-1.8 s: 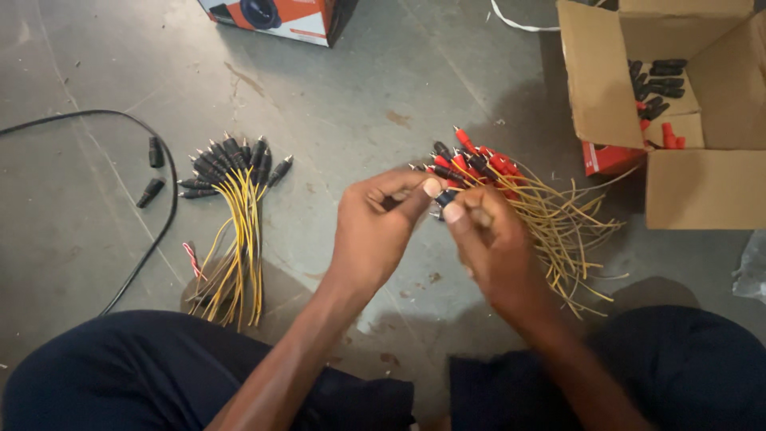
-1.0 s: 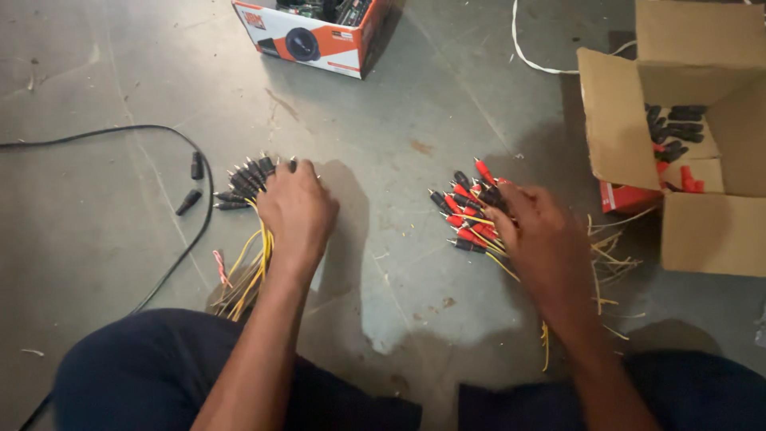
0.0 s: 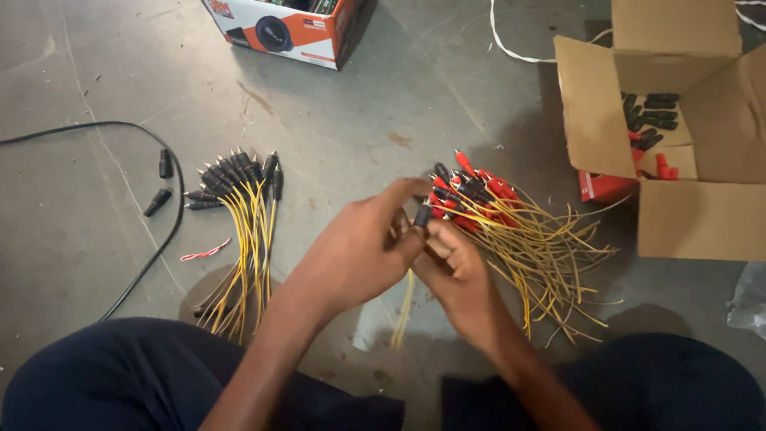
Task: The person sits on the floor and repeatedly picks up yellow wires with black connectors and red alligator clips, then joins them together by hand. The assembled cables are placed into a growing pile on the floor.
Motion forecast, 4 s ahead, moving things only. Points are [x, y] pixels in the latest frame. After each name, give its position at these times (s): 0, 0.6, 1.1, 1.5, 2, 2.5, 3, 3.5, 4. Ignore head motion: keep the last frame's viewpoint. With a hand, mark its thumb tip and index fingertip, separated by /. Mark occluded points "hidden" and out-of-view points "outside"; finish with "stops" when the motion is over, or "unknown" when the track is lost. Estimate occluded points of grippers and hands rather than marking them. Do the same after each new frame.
yellow wire with black plug: [423, 217] [455, 245] [452, 237] [458, 234] [456, 234] [464, 236] stops
left hand: [418, 237]/[430, 192] [442, 233]/[437, 227] [441, 221]/[451, 211] [429, 212]/[418, 244] [436, 206]/[411, 239] [431, 200]/[438, 203] [429, 195]/[435, 199] [421, 192]/[428, 189] [447, 212]/[455, 210]
right hand: [409, 254]/[400, 232] [470, 230]/[460, 271] [469, 229]/[461, 260] [452, 242]/[458, 225] [449, 246]/[460, 227] [456, 239]/[458, 238] [455, 239]/[450, 246] [457, 246]/[453, 215] [478, 228]/[456, 236]

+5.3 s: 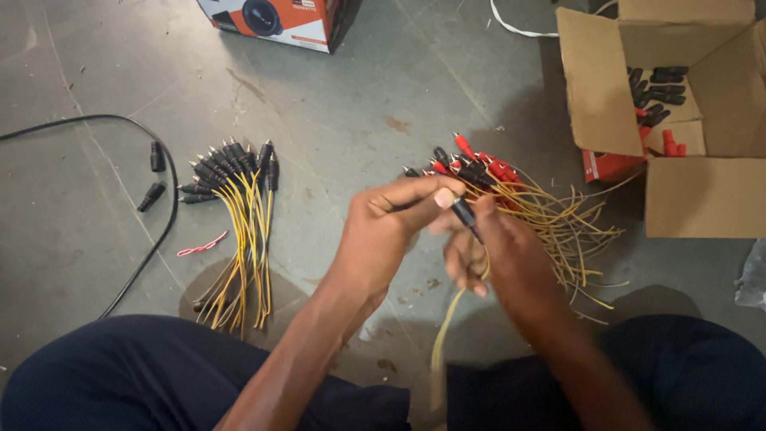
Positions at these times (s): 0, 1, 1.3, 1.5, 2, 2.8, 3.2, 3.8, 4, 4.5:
yellow wire with black plug: [464, 214] [489, 188] [502, 190] hidden hidden hidden hidden hidden hidden hidden
yellow wire with black plug: [273, 176] [273, 176] [310, 185] [332, 191] [382, 203] [462, 216] [466, 223] [459, 223] stops
left hand: [446, 197]/[459, 190] [420, 172]/[427, 164] [335, 192]/[319, 185] [309, 197]/[293, 186] [376, 214]/[358, 191] [439, 211]/[440, 200] [450, 206]/[453, 205] [439, 209]/[436, 243] [439, 199]/[430, 242] [443, 192]/[424, 233]
right hand: [468, 211]/[452, 235] [492, 206]/[502, 207] [496, 212]/[519, 181] [487, 225]/[511, 178] [454, 239]/[456, 210] [467, 217]/[445, 237] [474, 220]/[463, 220] [469, 228]/[468, 211] [464, 229]/[466, 209] [464, 229]/[463, 206]

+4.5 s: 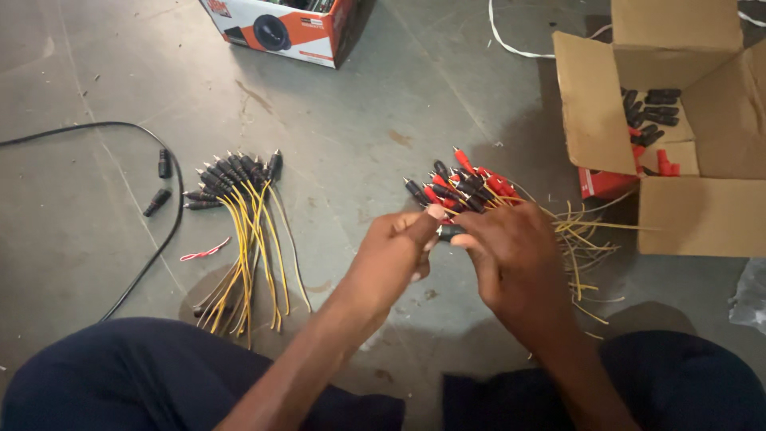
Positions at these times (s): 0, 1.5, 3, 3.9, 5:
yellow wire with black plug: [452, 232] [472, 242] [468, 225] [457, 224] [502, 207]
left hand: [441, 206]/[423, 245] [430, 195]/[431, 222] [445, 208]/[454, 219] [443, 204]/[454, 204] [412, 186]/[419, 188]
right hand: [461, 242]/[460, 219] [456, 237]/[448, 236] [473, 240]/[469, 232] [464, 237]/[463, 252] [492, 217]/[499, 200]

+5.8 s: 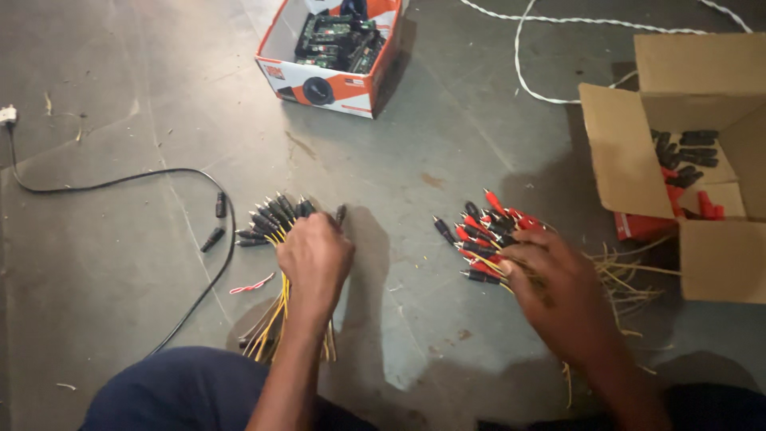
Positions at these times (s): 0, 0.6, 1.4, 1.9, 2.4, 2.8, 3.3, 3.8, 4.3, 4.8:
yellow wire with black plug: hidden [472, 251] [468, 264] [464, 265] [487, 273] [489, 277] [484, 274] [477, 267] [470, 259] [471, 264]
left hand: [331, 232]/[332, 230] [439, 272]/[432, 259] [456, 237]/[445, 266] [451, 236]/[437, 265] [451, 239]/[442, 262] [450, 239]/[443, 261] [452, 232]/[448, 255] [449, 242]/[457, 241] [454, 248]/[462, 248] [456, 252]/[465, 250]
right hand: [509, 269]/[508, 254] [466, 270]/[452, 273] [478, 274]/[484, 259] [477, 278]/[479, 259] [473, 276]/[471, 258] [466, 270]/[465, 269] [472, 269]/[469, 278] [470, 279]/[475, 247] [478, 266]/[465, 253] [482, 271]/[474, 275]

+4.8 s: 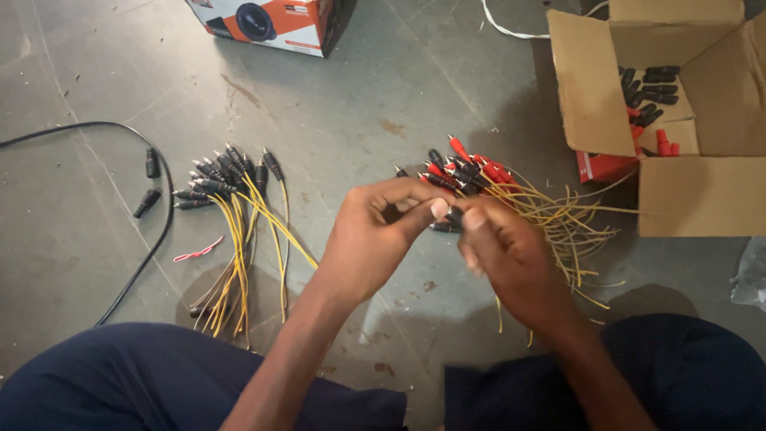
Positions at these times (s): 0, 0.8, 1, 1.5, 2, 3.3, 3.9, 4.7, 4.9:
yellow wire with black plug: [456, 218] [464, 224] [456, 211] [460, 223] [500, 175] hidden hidden hidden hidden
yellow wire with black plug: [273, 166] [273, 166] [273, 166] [273, 166] [273, 166] [394, 194] [497, 220] [527, 232] [519, 225]
left hand: [441, 205]/[451, 203] [452, 210]/[458, 210] [443, 201]/[449, 202] [447, 201]/[450, 211] [389, 187]/[377, 194] [406, 208]/[391, 199] [483, 218]/[473, 210] [509, 226]/[502, 237] [503, 215]/[494, 232]
right hand: [467, 225]/[458, 229] [474, 214]/[466, 260] [469, 221]/[458, 229] [479, 215]/[470, 269] [509, 197]/[521, 181] [497, 225]/[487, 221] [492, 233]/[478, 208] [522, 221]/[500, 228] [519, 221]/[505, 221]

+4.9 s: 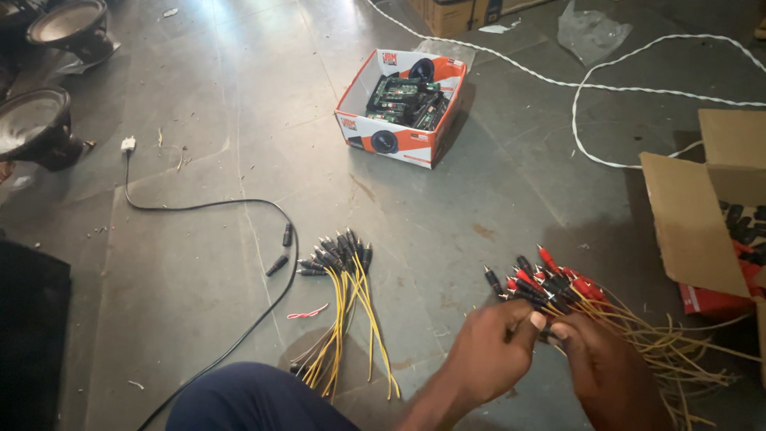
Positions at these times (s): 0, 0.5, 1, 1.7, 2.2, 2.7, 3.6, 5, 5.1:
yellow wire with black plug: [551, 329] [567, 327] [548, 317] [553, 328] [552, 323] [538, 315] [537, 315] [531, 307] [550, 296]
left hand: [538, 317]/[531, 333] [538, 303]/[533, 324] [513, 289]/[504, 328] [510, 287]/[517, 305] [507, 286]/[518, 295] [525, 305]/[536, 305] [527, 305]/[541, 305] [520, 289]/[535, 289] [506, 280]/[513, 289]
right hand: [563, 331]/[551, 329] [559, 332]/[559, 315] [540, 329]/[555, 309] [537, 320]/[534, 320] [550, 335]/[540, 301] [558, 335]/[554, 327] [550, 315]/[540, 342] [554, 313]/[532, 337] [563, 311]/[560, 310]

